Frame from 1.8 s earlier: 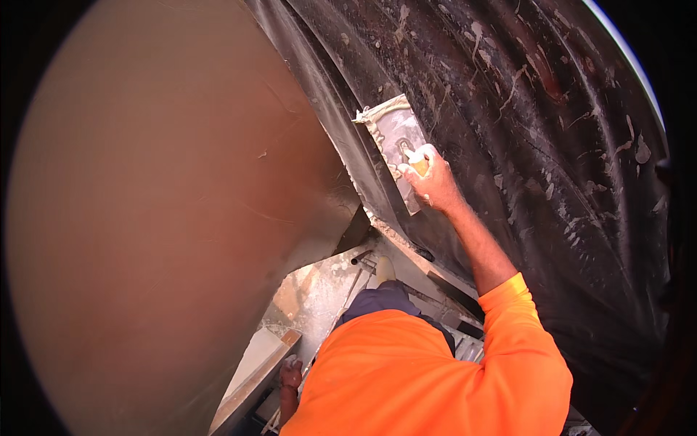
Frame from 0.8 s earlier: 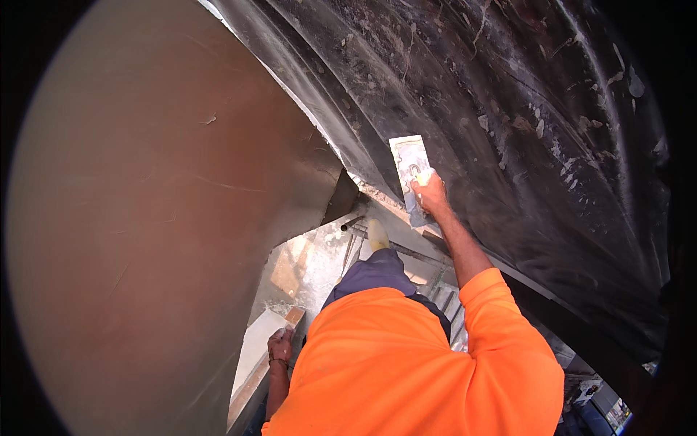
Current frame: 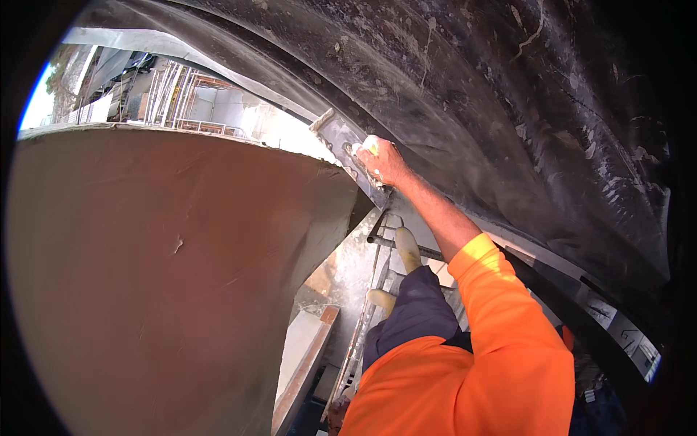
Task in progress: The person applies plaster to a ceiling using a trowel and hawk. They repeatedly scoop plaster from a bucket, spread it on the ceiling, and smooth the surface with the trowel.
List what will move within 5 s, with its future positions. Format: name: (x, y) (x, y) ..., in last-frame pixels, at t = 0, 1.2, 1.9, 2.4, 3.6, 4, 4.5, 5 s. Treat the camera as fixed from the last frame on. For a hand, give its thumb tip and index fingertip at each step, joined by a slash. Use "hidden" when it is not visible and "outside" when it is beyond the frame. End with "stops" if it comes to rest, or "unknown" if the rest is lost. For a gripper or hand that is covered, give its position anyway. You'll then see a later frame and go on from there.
rectangular steel finishing trowel: (352, 157) (391, 161) (333, 125) (410, 156) (398, 151) (445, 181) (386, 156) (439, 190)
left hand: (345, 396)/(343, 395) (337, 387)/(333, 386) (340, 371)/(339, 371) (343, 372)/(341, 373) (345, 364)/(342, 365) (343, 355)/(340, 354) (352, 352)/(348, 354) (347, 347)/(345, 348)
right hand: (355, 153)/(365, 149) (397, 174)/(408, 158) (357, 138)/(362, 125) (415, 167)/(422, 153) (401, 169)/(406, 159) (442, 190)/(443, 181) (384, 163)/(382, 156) (435, 197)/(436, 193)

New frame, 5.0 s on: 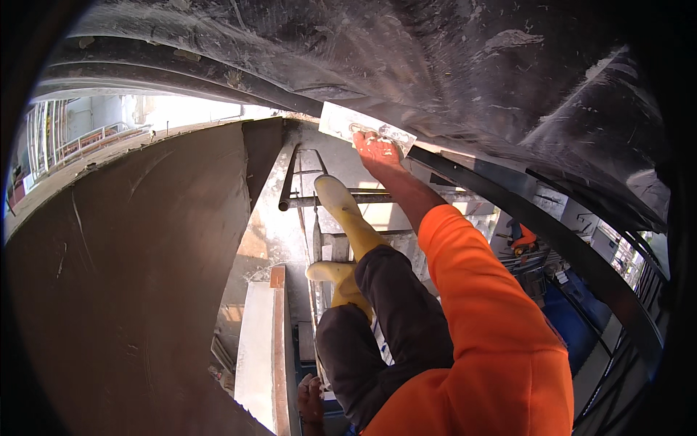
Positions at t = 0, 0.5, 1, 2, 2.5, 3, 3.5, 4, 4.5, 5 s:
rectangular steel finishing trowel: (367, 131) (395, 215) (317, 381) outside (352, 421) (390, 411) (441, 384) (422, 382) (401, 378) (415, 361)
left hand: (314, 380)/(312, 376) (301, 399)/(307, 394) (323, 418)/(329, 411) outside (355, 421)/(358, 419) (401, 410)/(393, 410) (428, 382)/(423, 385) (388, 393)/(386, 393) (409, 377)/(400, 377) (427, 362)/(416, 362)
right hand: (363, 144)/(362, 137) (406, 233)/(419, 212) (329, 380)/(312, 378) (334, 353)/(346, 341) (357, 320)/(358, 298) (345, 377)/(339, 367) (335, 393)/(323, 384) (307, 396)/(297, 386) (328, 387)/(319, 378) (361, 344)/(355, 340)

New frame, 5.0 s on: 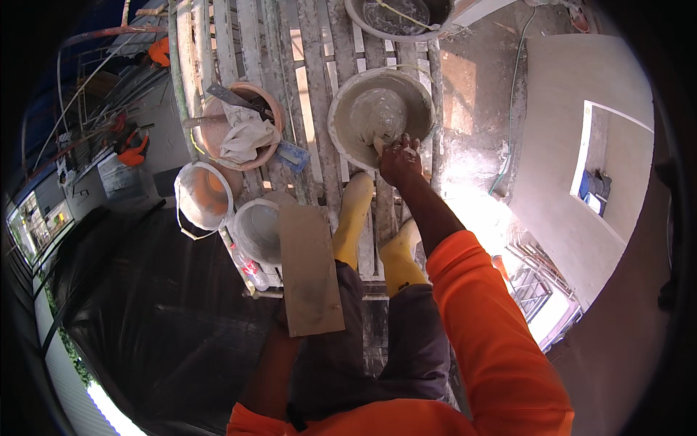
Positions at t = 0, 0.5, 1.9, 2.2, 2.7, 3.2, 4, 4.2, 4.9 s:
rectangular steel finishing trowel: (310, 269) (325, 248) (320, 376) (316, 339) (325, 314) (325, 319) (352, 301) (316, 262) (301, 123)
wooden-handled scooping trowel: (378, 135) (395, 150) outside outside (387, 363) outside (395, 363) (344, 417) (408, 138)
left hand: (289, 283)/(307, 272) (306, 254)/(329, 245) (285, 370)/(345, 378) (302, 357)/(340, 349) (331, 352)/(354, 321) (298, 318)/(328, 335) (335, 310)/(351, 295) (301, 243)/(317, 232) (283, 113)/(299, 109)
right hand: (383, 159)/(389, 149) (414, 210)/(426, 181) outside (468, 435)/(446, 415) (408, 359)/(417, 342) (383, 416)/(390, 406) (422, 365)/(430, 340) (389, 395)/(399, 378) (406, 185)/(417, 172)

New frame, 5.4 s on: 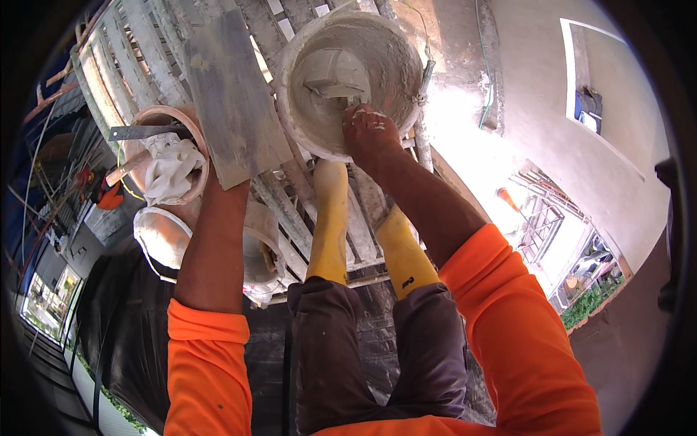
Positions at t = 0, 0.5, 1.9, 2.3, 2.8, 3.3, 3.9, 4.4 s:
rectangular steel finishing trowel: (236, 100) (281, 125) (285, 162) (254, 207) outside outside (614, 413) hidden
wooden-handled scooping trowel: (341, 92) (365, 124) (299, 209) (283, 147) (391, 308) outside stops
gray bucket of plaster: (351, 85) (380, 106) (322, 94) stops
left hand: (223, 87)/(245, 77) (272, 134)/(294, 125) (269, 175)/(302, 154) (243, 230)/(282, 207) outside/(544, 430) outside (604, 409)/(611, 400) (608, 418)/(611, 408)
right hand: (356, 131)/(355, 108) (392, 147)/(392, 133) (351, 306)/(364, 274) (335, 228)/(341, 189) outside outside (585, 433)/(598, 432) outside

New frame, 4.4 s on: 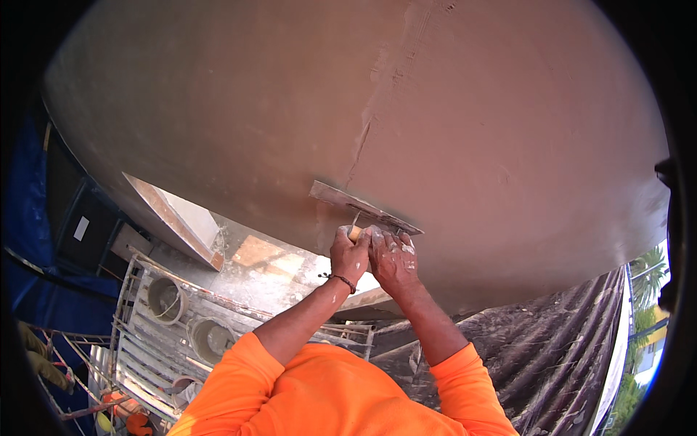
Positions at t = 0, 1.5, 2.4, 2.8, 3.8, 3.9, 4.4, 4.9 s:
rectangular steel finishing trowel: (366, 209) (365, 256) (401, 178) (475, 54) hidden hidden (410, 219) (438, 174)
left hand: (367, 230)/(357, 232) (362, 269)/(360, 253) (395, 206)/(389, 193) (480, 87)/(461, 80) (331, 272)/(321, 246) (304, 275)/(294, 256) (275, 289)/(271, 281) (273, 289)/(269, 281)
right hand: (373, 248)/(377, 229) (360, 280)/(363, 262) (384, 221)/(400, 204) (458, 115)/(472, 110) unknown

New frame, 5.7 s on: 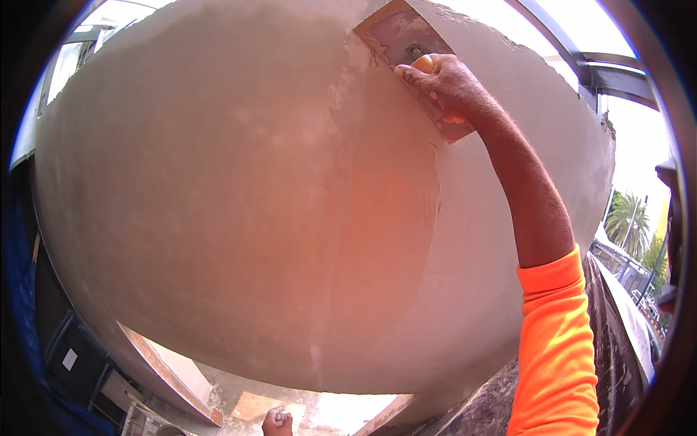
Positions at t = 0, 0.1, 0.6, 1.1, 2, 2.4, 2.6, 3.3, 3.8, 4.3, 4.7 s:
rectangular steel finishing trowel: (419, 68) (432, 59) (450, 52) (408, 55) (357, 341) (357, 388) (367, 375) (422, 56) (474, 21) (400, 81) (435, 60)
left hand: (288, 415)/(282, 409) (283, 417)/(276, 412) (273, 421)/(267, 416) (276, 408)/(271, 402) (273, 420)/(268, 415) outside/(257, 435) outside (294, 406)/(285, 403) (273, 412)/(264, 408) (280, 405)/(269, 398) (274, 403)/(259, 395)
right hand: (398, 69)/(412, 85) (405, 53)/(419, 73) (436, 36)/(450, 53) (398, 41)/(421, 51) (359, 354)/(361, 351) (354, 397)/(355, 391) (370, 387)/(380, 383) (411, 40)/(423, 55) (461, 0)/(474, 13) (403, 77)/(421, 77) (442, 63)/(460, 65)

